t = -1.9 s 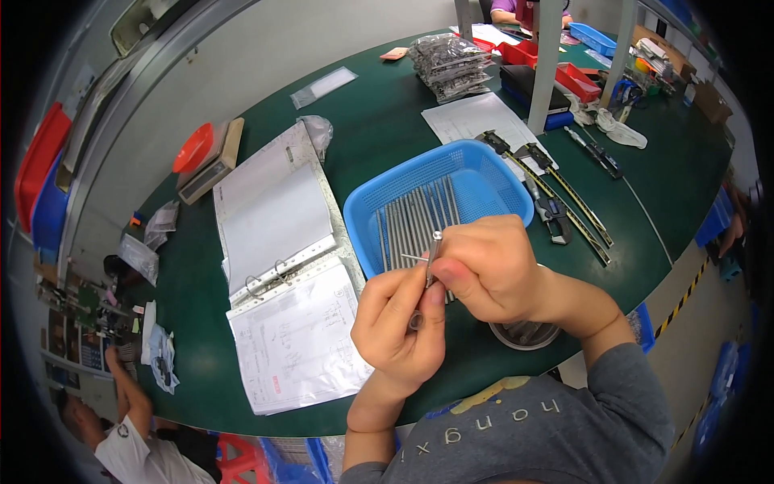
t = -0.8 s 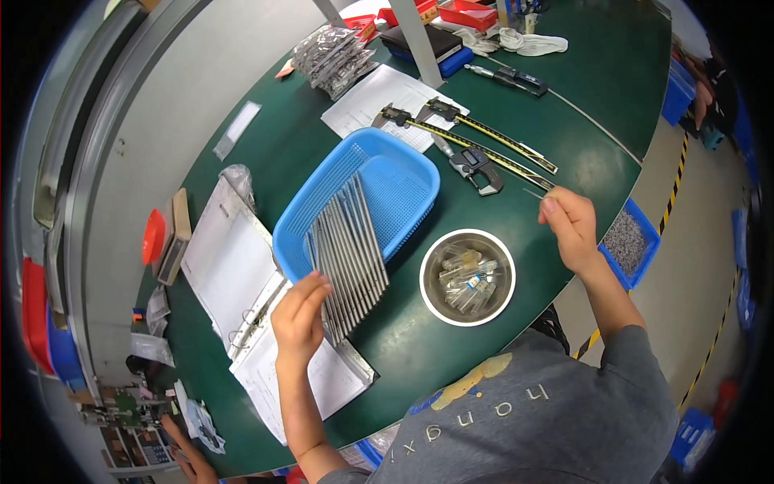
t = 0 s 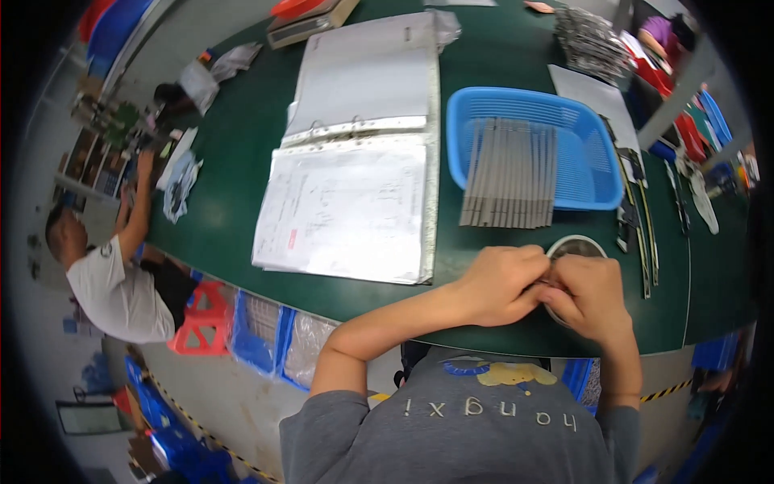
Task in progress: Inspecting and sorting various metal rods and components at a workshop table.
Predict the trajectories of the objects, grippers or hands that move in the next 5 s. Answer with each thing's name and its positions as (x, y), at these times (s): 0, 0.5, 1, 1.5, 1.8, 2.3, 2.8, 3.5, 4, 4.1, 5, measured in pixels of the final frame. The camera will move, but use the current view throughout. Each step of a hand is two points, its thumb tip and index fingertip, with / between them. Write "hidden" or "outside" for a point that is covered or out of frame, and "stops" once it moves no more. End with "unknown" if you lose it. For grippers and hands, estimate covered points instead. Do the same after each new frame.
small clear plastic tube: (545, 278) (561, 271) (589, 312) (591, 312) (585, 310) (571, 298) (567, 284) hidden hidden hidden hidden
left hand: (539, 285)/(532, 275) (547, 275)/(538, 290) (561, 306)/(554, 311) (564, 313)/(559, 313) (559, 316)/(555, 314) (556, 313)/(556, 303) (561, 313)/(554, 314) (553, 306)/(553, 313) (437, 345)/(423, 327) (414, 339)/(400, 323) (400, 330)/(390, 314)
right hand: (544, 287)/(557, 287) (573, 280)/(570, 263) (593, 326)/(600, 304) (600, 324)/(603, 295) (603, 331)/(603, 312) (579, 322)/(573, 301) (563, 326)/(576, 282) (544, 329)/(551, 287) (482, 338)/(490, 304) (483, 335)/(485, 307) (505, 353)/(506, 330)

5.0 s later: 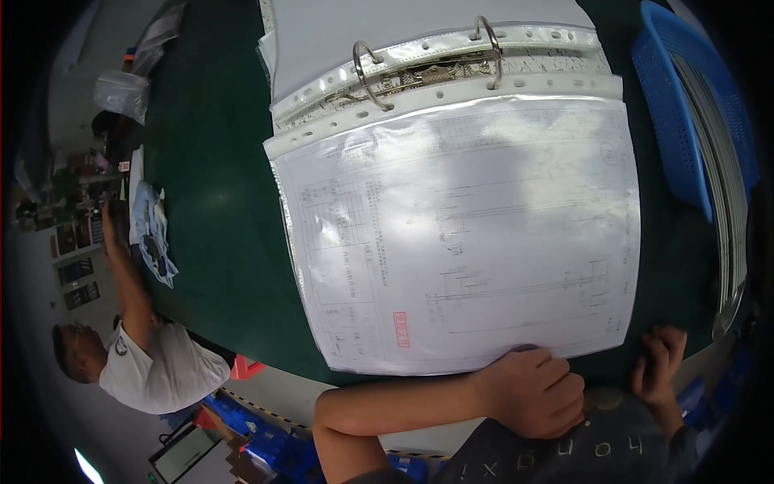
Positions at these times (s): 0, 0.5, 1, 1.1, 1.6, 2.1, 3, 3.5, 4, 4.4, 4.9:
small clear plastic tube: hidden hidden hidden hidden hidden hidden (699, 227) (724, 194) (737, 201) hidden hidden
left hand: (576, 407)/(566, 393) (577, 407)/(565, 394) (562, 425)/(553, 414) (562, 425)/(553, 412) (565, 425)/(550, 414) (552, 422)/(552, 398) (676, 254)/(708, 222) (680, 203)/(703, 146) (696, 171)/(716, 144) (695, 178)/(715, 139) (695, 199)/(714, 140)
right hand: (642, 359)/(648, 338) (635, 362)/(643, 347) (625, 365)/(633, 350) (626, 364)/(634, 350) (629, 363)/(638, 348) (626, 356)/(635, 340) (694, 252)/(710, 247) (721, 217)/(737, 211) (736, 221)/(747, 210) (736, 170)/(741, 159) (722, 136)/(722, 124)

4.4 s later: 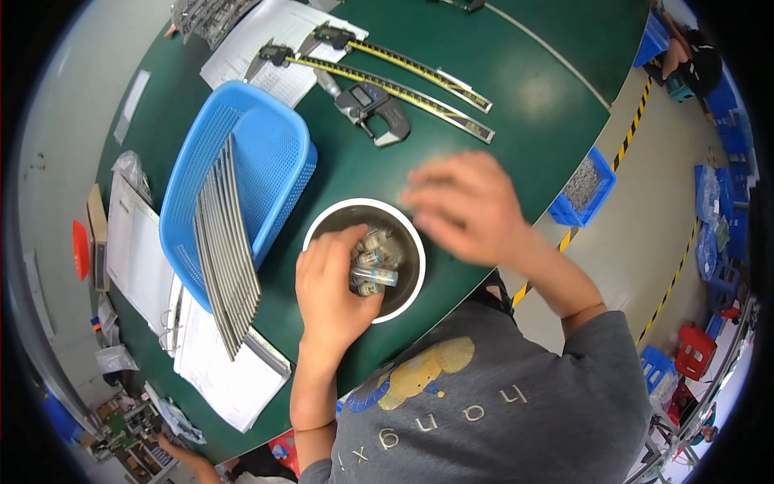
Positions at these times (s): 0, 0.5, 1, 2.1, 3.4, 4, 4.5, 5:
steel bowl of gauge tubes: (365, 260) (365, 260) (365, 260) (389, 243) (433, 29) stops
black thread plug gauge: hidden (412, 95) (425, 85) hidden hidden (158, 326) (157, 312) (169, 302)
long steel rod: hidden hidden hidden hidden (233, 255) (202, 339) (193, 336) (192, 332)
left hand: (370, 275)/(362, 231) (395, 273)/(374, 217) (411, 278)/(383, 213) (426, 316)/(402, 261) (205, 222)/(215, 227) (183, 337)/(182, 306) (186, 336)/(180, 310) (191, 332)/(182, 310)
right hand: (422, 207)/(420, 190) (440, 130)/(437, 114) (430, 88)/(435, 85) (422, 189)/(417, 182) (540, 5)/outside (186, 299)/(161, 318) (179, 293)/(157, 301) (181, 300)/(194, 288)

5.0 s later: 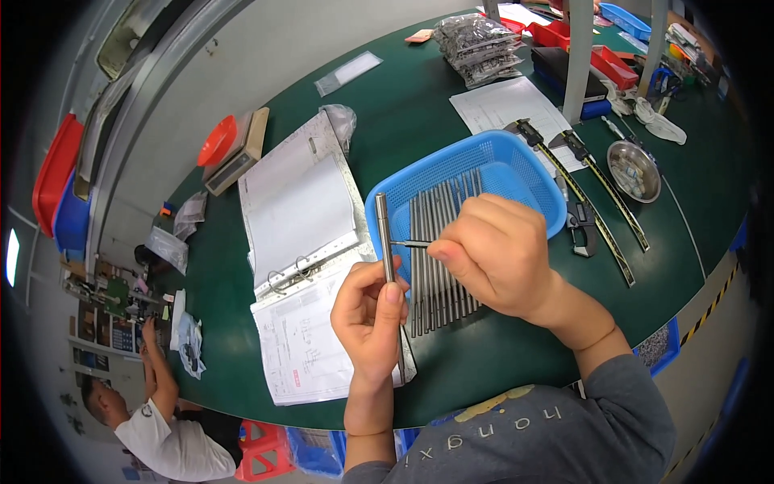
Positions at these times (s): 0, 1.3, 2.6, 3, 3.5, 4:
black thread plug gauge: (418, 244) hidden (354, 213) (280, 238) (226, 243) (234, 246)
long steel rod: (392, 287) hidden (340, 280) (308, 298) (289, 305) (288, 304)
left hand: (396, 286)/(394, 262) (287, 262)/(289, 242) (324, 264)/(328, 232) (281, 283)/(280, 247) (248, 269)/(249, 230) (249, 256)/(255, 226)
right hand: (429, 252)/(457, 250) (559, 368)/(559, 362) (590, 398)/(591, 379) (581, 395)/(572, 374) (559, 376)/(571, 380) (630, 400)/(605, 383)

